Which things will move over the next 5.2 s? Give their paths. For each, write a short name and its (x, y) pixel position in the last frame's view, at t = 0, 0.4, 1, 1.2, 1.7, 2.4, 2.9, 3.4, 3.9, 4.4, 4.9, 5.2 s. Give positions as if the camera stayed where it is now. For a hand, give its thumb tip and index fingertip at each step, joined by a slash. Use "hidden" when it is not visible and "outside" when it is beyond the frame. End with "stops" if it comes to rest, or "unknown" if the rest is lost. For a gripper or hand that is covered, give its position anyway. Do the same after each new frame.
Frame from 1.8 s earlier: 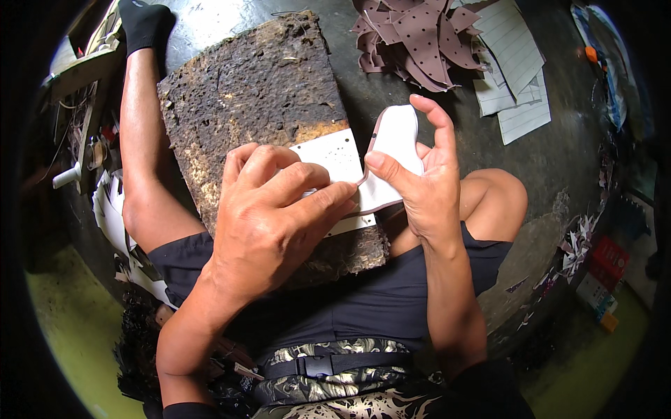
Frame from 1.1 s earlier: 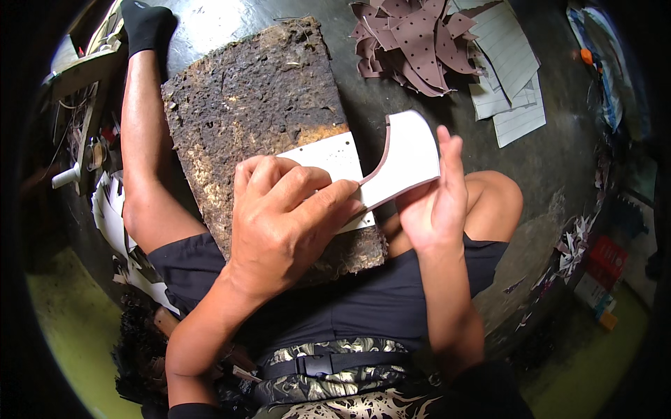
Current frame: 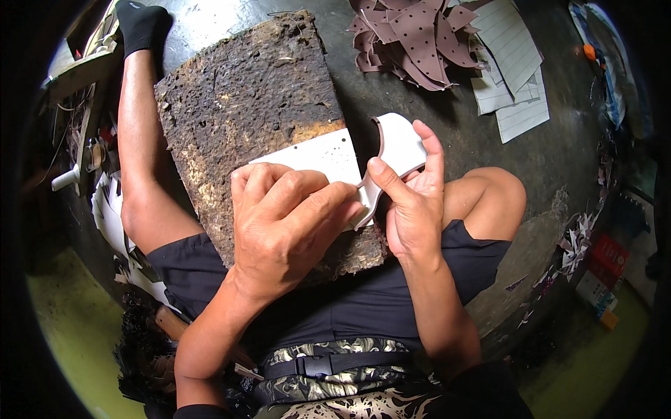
white-backed mauve perforated leather piece: (396, 152) (399, 150) (403, 150) (409, 149) (503, 109) hidden hidden hidden hidden hidden hidden hidden
white-backed mauve perforated leather piece: hidden hidden hidden hidden hidden hidden (125, 203) (148, 259) (331, 229) (356, 227) (365, 222) (367, 222)
left hand: (347, 210)/(345, 192) (349, 208)/(348, 192) (353, 205)/(351, 190) (357, 200)/(361, 184) (362, 196)/(372, 177) (172, 240)/(163, 229) (133, 207)/(116, 208) (131, 263)/(132, 240) (352, 273)/(345, 232) (355, 206)/(352, 184) stops
right hand: (371, 162)/(413, 122) (374, 160)/(411, 124) (381, 156)/(417, 124) (387, 152)/(424, 126) (486, 124)/(550, 97) (458, 105)/(462, 79) (464, 141)/(465, 122) (398, 201)/(387, 157) (362, 194)/(362, 183) (364, 184)/(361, 171) (361, 163)/(361, 169) (363, 164)/(363, 170)

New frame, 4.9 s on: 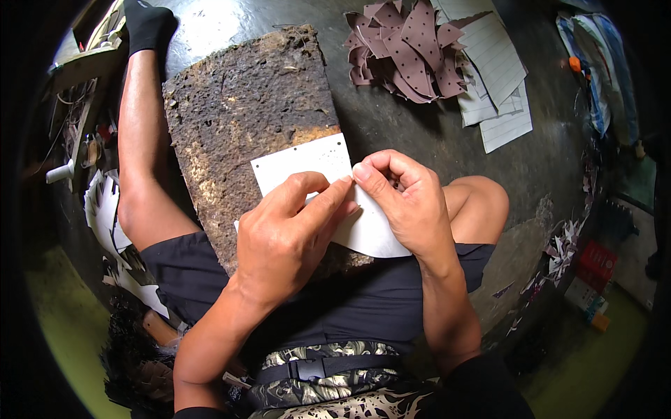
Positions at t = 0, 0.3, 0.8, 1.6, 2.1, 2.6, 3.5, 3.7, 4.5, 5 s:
white-backed mauve perforated leather piece: (356, 222) (358, 222) (354, 222) (359, 211) (360, 202) (359, 200) (377, 181) (387, 167) (253, 176) (298, 207)
left hand: (348, 209)/(347, 183) (348, 211)/(347, 183) (344, 208)/(346, 185) (340, 211)/(344, 188) (340, 213)/(345, 189) (338, 213)/(344, 188) (346, 209)/(348, 188) (349, 236)/(353, 214) (342, 229)/(341, 180) (309, 224)/(307, 177)
right hand: (354, 167)/(353, 173) (355, 168)/(355, 175) (352, 162)/(355, 173) (359, 155)/(360, 167) (367, 144)/(369, 157) (374, 142)/(378, 150) (405, 122)/(412, 130) (396, 94)/(400, 92) (359, 174)/(355, 163) (341, 187)/(342, 175)

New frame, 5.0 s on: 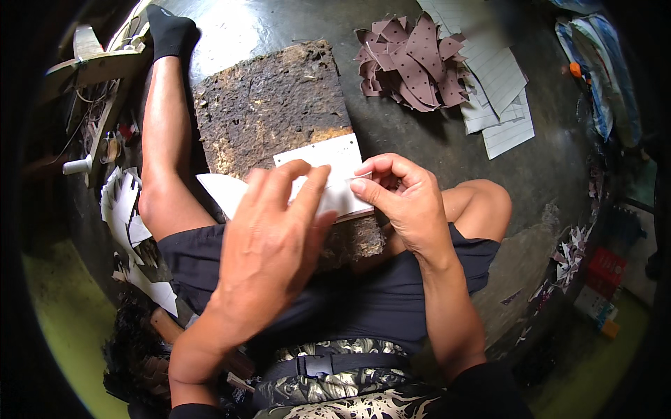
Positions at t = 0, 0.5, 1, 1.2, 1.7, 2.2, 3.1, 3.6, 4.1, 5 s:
white-backed mauve perforated leather piece: (315, 199) (250, 201) (255, 204) (254, 209) (254, 211) (253, 211) (248, 199) (249, 189) (257, 186) (349, 214)
left hand: (324, 214)/(324, 170) (341, 200)/(340, 180) (351, 197)/(349, 174) (349, 200)/(349, 179) (348, 205)/(360, 178) (348, 208)/(359, 178) (349, 203)/(350, 181) (346, 204)/(350, 183) (346, 205)/(350, 185) (340, 206)/(346, 186)
right hand: (353, 184)/(354, 173) (348, 178)/(345, 173) (354, 172)/(349, 167) (361, 175)/(356, 168) (364, 166)/(360, 172) (365, 163)/(360, 175) (367, 157)/(360, 174) (369, 154)/(364, 171) (369, 151)/(365, 166) (366, 147)/(368, 160)

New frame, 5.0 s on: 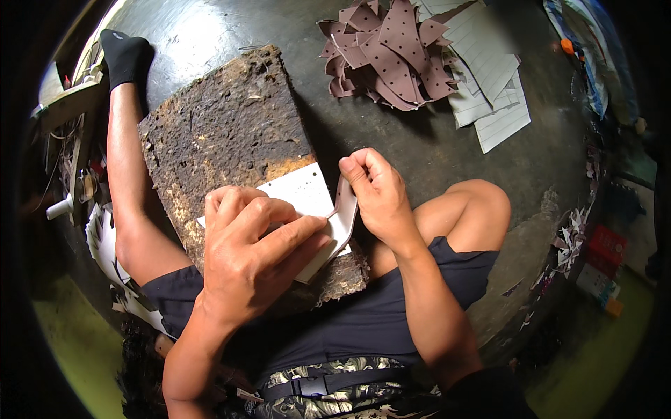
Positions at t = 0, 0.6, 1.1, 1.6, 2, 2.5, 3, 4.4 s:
white-backed mauve perforated leather piece: (327, 243) (348, 224) (344, 240) (348, 248) (352, 239) (355, 232) (355, 230) (341, 235)
left hand: (314, 241)/(316, 222) (324, 237)/(324, 217) (324, 241)/(325, 219) (322, 242)/(324, 220) (324, 240)/(322, 221) (324, 239)/(322, 218) (324, 239)/(322, 218) (332, 232)/(320, 216)
right hand: (341, 160)/(345, 172) (412, 150)/(388, 145) (336, 195)/(378, 136) (331, 203)/(369, 142) (338, 200)/(368, 148) (347, 194)/(372, 154) (347, 194)/(370, 164) (330, 206)/(332, 205)

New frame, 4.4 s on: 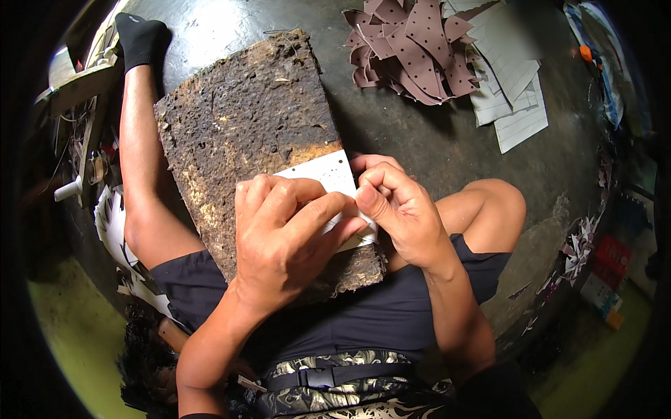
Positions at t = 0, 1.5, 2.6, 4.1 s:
white-backed mauve perforated leather piece: (362, 225) (370, 219) (419, 256) hidden
left hand: (352, 222)/(342, 205) (343, 223)/(343, 203) (413, 313)/(441, 312) (119, 235)/(110, 234)
right hand: (352, 196)/(353, 194) (364, 190)/(364, 192) (428, 234)/(442, 192) (439, 156)/(445, 136)

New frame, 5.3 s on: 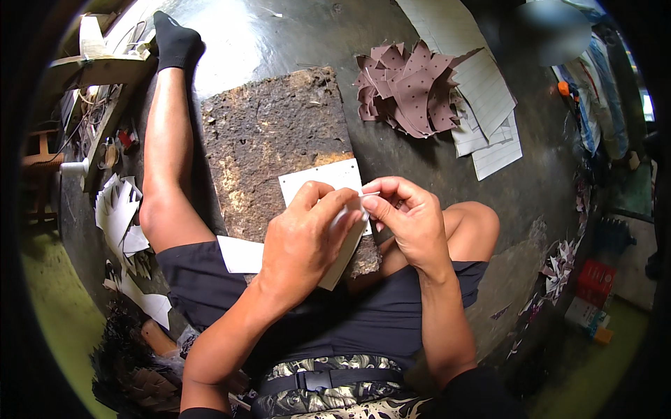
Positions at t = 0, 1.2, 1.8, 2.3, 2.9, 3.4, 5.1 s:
white-backed mauve perforated leather piece: (325, 257) (330, 253) (331, 252) (331, 250) (332, 246) (339, 240) (355, 237)
right hand: (361, 200)/(360, 192) (365, 185)/(358, 194) (364, 187)/(355, 194) (358, 185)/(354, 193) (361, 182)/(354, 192) stops

